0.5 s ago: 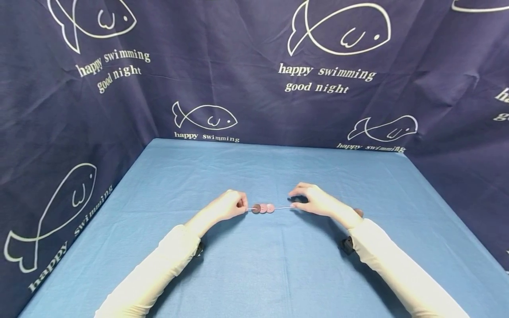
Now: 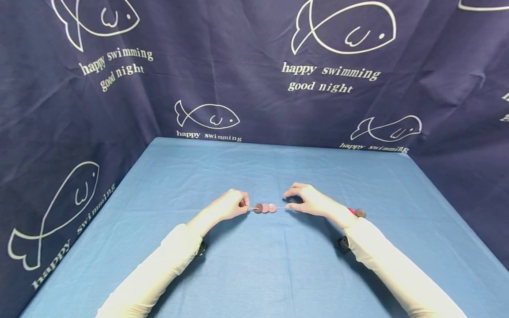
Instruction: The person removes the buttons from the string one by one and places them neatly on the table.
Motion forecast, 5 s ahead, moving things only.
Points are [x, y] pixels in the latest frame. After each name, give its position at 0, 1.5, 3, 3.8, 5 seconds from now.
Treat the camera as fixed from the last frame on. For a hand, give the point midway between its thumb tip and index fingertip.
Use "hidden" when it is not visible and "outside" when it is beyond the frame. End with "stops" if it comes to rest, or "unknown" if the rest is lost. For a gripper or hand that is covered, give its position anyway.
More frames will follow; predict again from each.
white string with brown button: [270, 208] [261, 208] stops
right hand: [290, 202] [277, 206] [273, 213] [274, 211] [278, 210]

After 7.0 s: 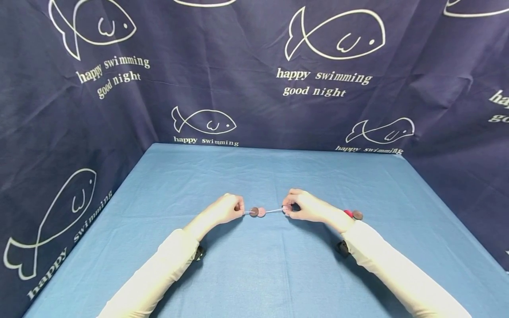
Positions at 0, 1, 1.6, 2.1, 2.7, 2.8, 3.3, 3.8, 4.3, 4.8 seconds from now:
pink button: [286, 209] [294, 209] [298, 209] [301, 209] [303, 209] [305, 208] [307, 208] [310, 209] [313, 209] [316, 208]
right hand: [290, 212] [298, 211] [302, 211] [304, 211] [307, 210] [309, 210] [312, 211] [314, 211] [318, 209] [321, 209]

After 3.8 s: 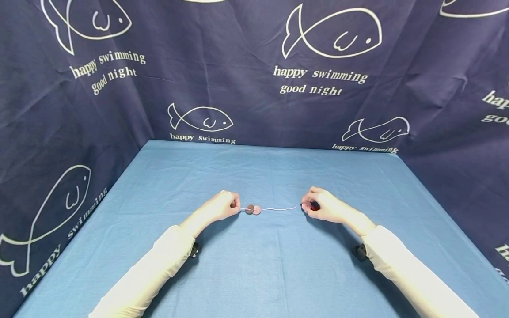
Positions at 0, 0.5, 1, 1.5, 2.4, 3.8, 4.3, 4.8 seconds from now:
pink button: [305, 207] [309, 207] [312, 206] [314, 207] [320, 207] [328, 207] [330, 207] [332, 207]
right hand: [310, 209] [313, 207] [316, 207] [319, 208] [326, 208] [333, 207] unknown

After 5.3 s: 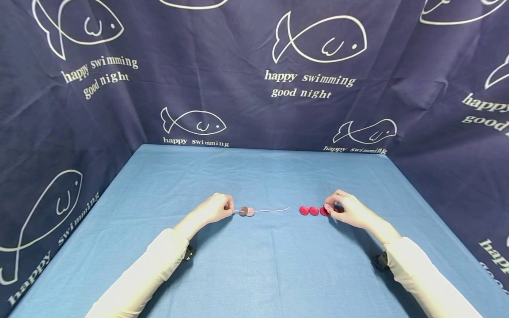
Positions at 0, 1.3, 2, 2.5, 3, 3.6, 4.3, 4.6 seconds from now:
pink button: [328, 207] [338, 207] [344, 208] [348, 208] [352, 208] stops
right hand: [333, 208] [343, 208] [349, 208] [353, 208] [357, 208] [358, 211] stops

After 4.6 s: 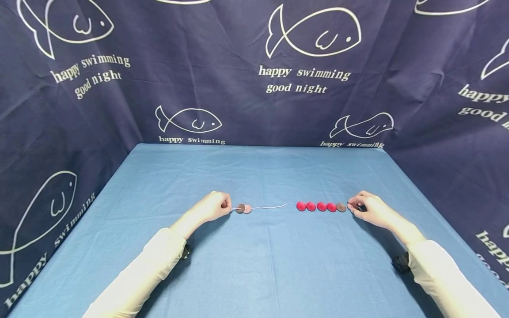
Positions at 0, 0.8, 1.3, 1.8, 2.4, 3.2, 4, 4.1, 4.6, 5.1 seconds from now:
right hand: [356, 208] [352, 207] [353, 206] [347, 206] [342, 205] [329, 203] [315, 200] [313, 199] [304, 198] [294, 197]

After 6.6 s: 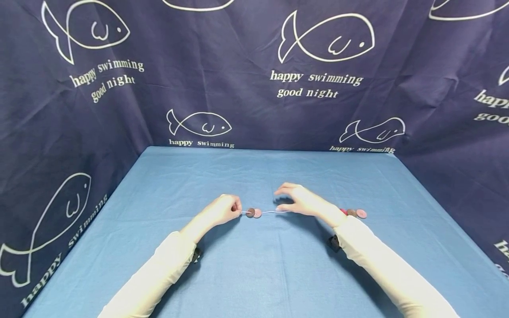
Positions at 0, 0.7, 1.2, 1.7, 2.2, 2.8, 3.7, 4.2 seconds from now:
white string with brown button: [266, 212] [262, 212] [250, 212] stops
right hand: [280, 203] [271, 205] [264, 208] [263, 211] [261, 214] stops

